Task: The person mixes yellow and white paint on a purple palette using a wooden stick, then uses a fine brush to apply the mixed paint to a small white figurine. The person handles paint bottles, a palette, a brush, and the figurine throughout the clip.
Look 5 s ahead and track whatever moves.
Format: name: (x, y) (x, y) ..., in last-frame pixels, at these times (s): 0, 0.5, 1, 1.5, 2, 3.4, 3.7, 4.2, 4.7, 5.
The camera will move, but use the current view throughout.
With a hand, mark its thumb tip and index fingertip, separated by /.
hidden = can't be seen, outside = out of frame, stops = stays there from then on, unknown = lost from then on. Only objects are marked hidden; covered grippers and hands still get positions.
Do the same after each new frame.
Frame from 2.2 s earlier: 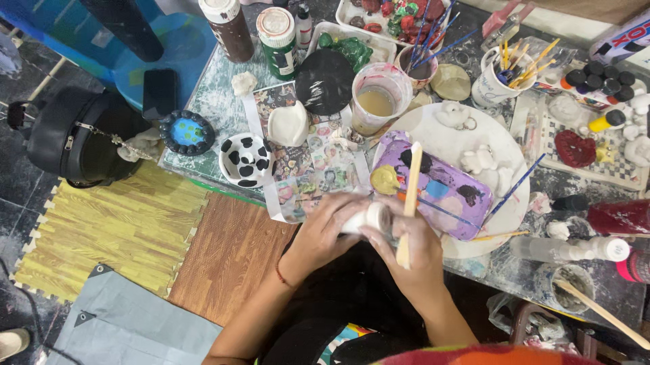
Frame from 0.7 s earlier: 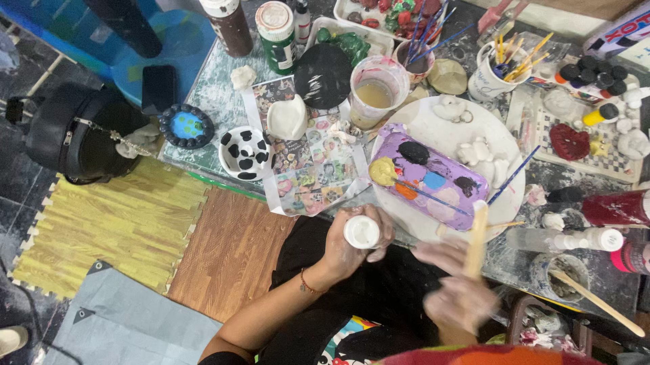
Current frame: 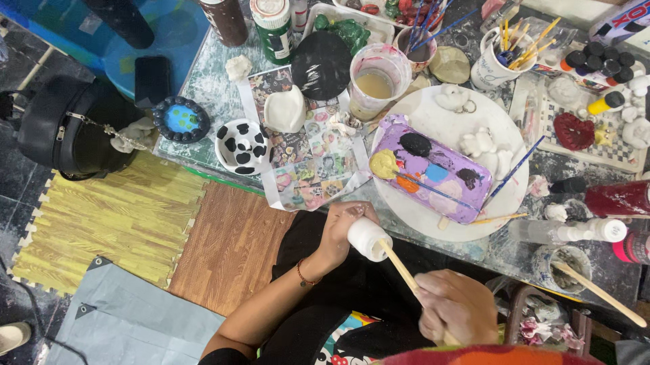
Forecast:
small white paint bottle: (369, 239) (370, 240) (367, 229) (349, 205) (351, 221) (357, 226) stops
white-tipped wooden stick: (411, 283) (422, 278) (443, 251) (454, 240) (428, 248) (412, 240) (429, 253) (418, 288) (397, 261) (396, 254)
left hand: (359, 210)/(374, 231) (359, 211)/(374, 231) (351, 204)/(369, 221) (329, 184)/(349, 203) (333, 202)/(352, 217) (342, 204)/(360, 223) (339, 203)/(362, 211) (334, 194)/(365, 213) (337, 191)/(364, 215) (341, 191)/(363, 218)
right hand: (435, 295)/(426, 292) (439, 284)/(436, 271) (496, 252)/(470, 249) (471, 254)/(477, 248) (422, 262)/(428, 258) (411, 260)/(416, 252) (440, 274)/(448, 258) (427, 311)/(428, 298) (398, 289)/(408, 269) (405, 286)/(406, 261)

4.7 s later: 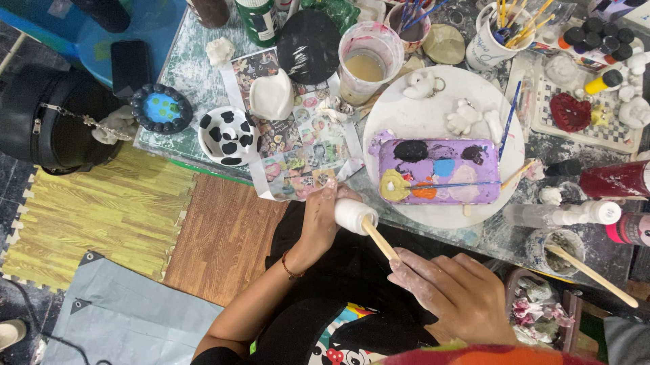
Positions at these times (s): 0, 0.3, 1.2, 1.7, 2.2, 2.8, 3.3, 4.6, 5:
small white paint bottle: (355, 216) (356, 217) (351, 207) (354, 211) (355, 213) (355, 212) (357, 212) (354, 203) (358, 204)
white-tipped wooden stick: (393, 255) (392, 247) (451, 236) (408, 228) (409, 236) (410, 232) (415, 233) (454, 241) (452, 251)
left hand: (330, 181)/(359, 205) (334, 181)/(358, 208) (327, 177)/(354, 197) (333, 182)/(361, 204) (334, 181)/(364, 207) (336, 181)/(365, 208) (335, 181)/(364, 207) (342, 183)/(364, 205) (347, 180)/(365, 205)
right hand: (394, 284)/(405, 264) (402, 280)/(402, 255) (483, 241)/(485, 243) (420, 261)/(422, 248) (411, 249)/(412, 238) (412, 252)/(415, 238) (417, 253)/(421, 236) (467, 270)/(475, 255) (438, 268)/(447, 250)

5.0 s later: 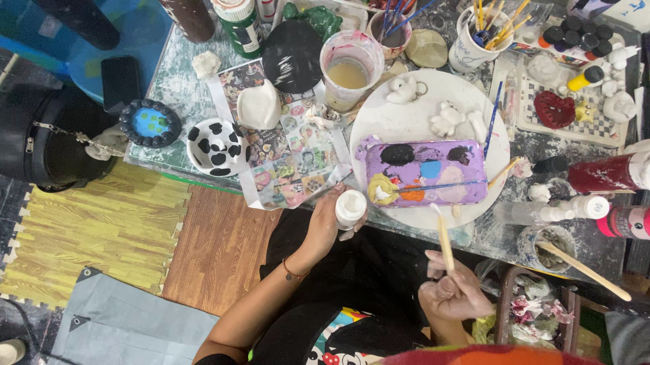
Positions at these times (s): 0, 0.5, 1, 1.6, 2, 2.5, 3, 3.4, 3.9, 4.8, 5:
white-tipped wooden stick: (447, 250) (406, 225) (409, 226) (407, 224) (412, 225) (412, 226) (414, 227) (410, 225) (408, 227) (411, 223) (411, 221)
right hand: (433, 268)/(442, 250) (415, 245)/(416, 236) (413, 242)/(413, 233) (417, 242)/(418, 233) (420, 246)/(422, 235) (420, 245)/(419, 233) (420, 241)/(417, 231) (418, 244)/(423, 237) (416, 243)/(418, 235) (419, 242)/(423, 233) (420, 241)/(425, 233)

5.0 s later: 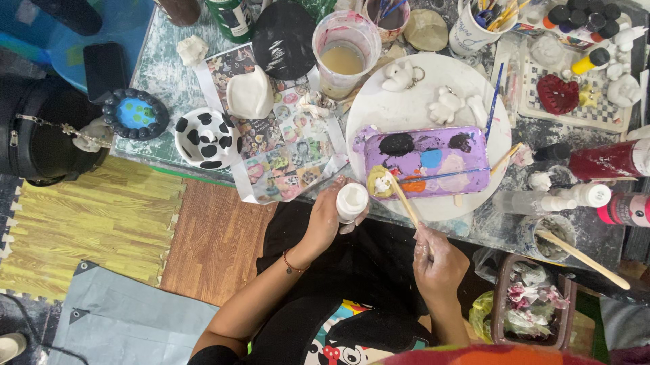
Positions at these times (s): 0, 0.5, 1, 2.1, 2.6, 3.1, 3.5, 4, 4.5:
small white paint bottle: (351, 201) (355, 203) (355, 204) (353, 214) (361, 204) (372, 219) (373, 227) (387, 217) (379, 213)
white bottle cap: hidden hidden hidden hidden hidden (341, 193) (356, 194) (377, 197) (371, 186)
white-tipped wooden stick: (411, 214) (411, 211) (416, 219) (448, 207) (438, 205) (435, 221) (442, 216) (467, 208) (471, 202)
left hand: (339, 178)/(362, 202) (342, 180)/(364, 205) (342, 180)/(365, 203) (339, 184)/(366, 208) (339, 186)/(358, 179) (343, 193)/(359, 163) (355, 206)/(378, 175) (368, 204)/(374, 173) (370, 187)/(376, 154)
right hand: (420, 234)/(426, 226) (423, 238)/(422, 227) (420, 238)/(422, 227) (436, 230)/(427, 228) (366, 221)/(400, 210) (369, 229)/(406, 225) (370, 231)/(400, 221) (393, 219)/(426, 223) (391, 215)/(415, 208)

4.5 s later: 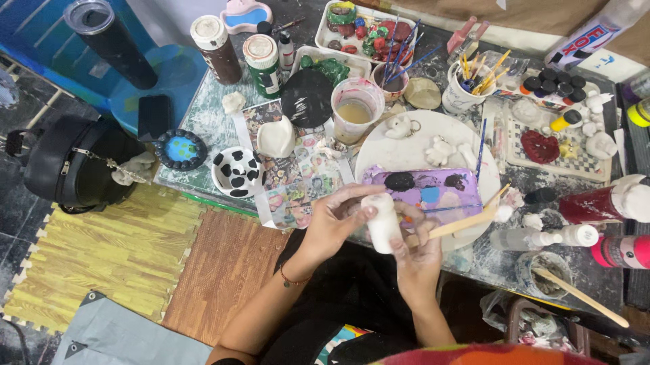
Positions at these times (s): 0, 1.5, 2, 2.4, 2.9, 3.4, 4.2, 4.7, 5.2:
small white paint bottle: (383, 225) (371, 211) (290, 164) stops
white bottle cap: (377, 203) (358, 202) (290, 162) stops
white-tipped wooden stick: (458, 226) (447, 215) (416, 217) (426, 224) (353, 193) (330, 181) (334, 191) (334, 197) (335, 199)
fine blue paintbrush: (440, 209) (440, 209) (440, 209) (440, 209) (440, 209) (417, 211) (441, 255) (434, 286) (439, 283)
purple paint palette: (427, 197) (427, 197) (427, 197) (427, 197) (427, 197) (427, 197) (406, 185) (406, 190) (405, 192)
left hand: (375, 210)/(380, 186) (359, 220)/(346, 174) (298, 177)/(291, 151) (343, 205)/(335, 178) (345, 205)/(348, 222) (329, 194)/(336, 203) (361, 216)/(340, 206) (364, 220)/(343, 210) (365, 224)/(343, 215)
right hand: (393, 237)/(413, 232) (381, 231)/(402, 229) (414, 240)/(402, 246) (419, 252)/(406, 256) (450, 239)/(455, 230) (444, 233)/(444, 216) (456, 278)/(449, 272) (448, 308)/(439, 296) (448, 316)/(440, 296)

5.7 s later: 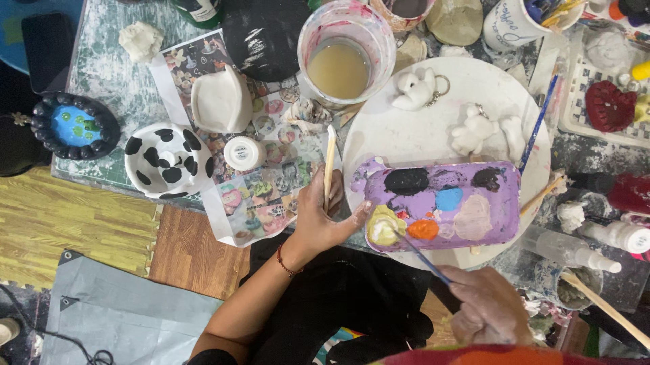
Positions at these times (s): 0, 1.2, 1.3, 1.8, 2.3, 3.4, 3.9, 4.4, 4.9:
fine blue paintbrush: (449, 281) (451, 292) (448, 295) (459, 295) (467, 294) (457, 297) (441, 294) (450, 294) (450, 292)
right hand: (466, 302)/(459, 267) (463, 315)/(455, 283) (465, 319)/(456, 285) (460, 308)/(452, 281) (459, 319)/(452, 295) (453, 317)/(443, 303) (454, 308)/(451, 295) (461, 291)/(444, 292) (460, 300)/(445, 283)

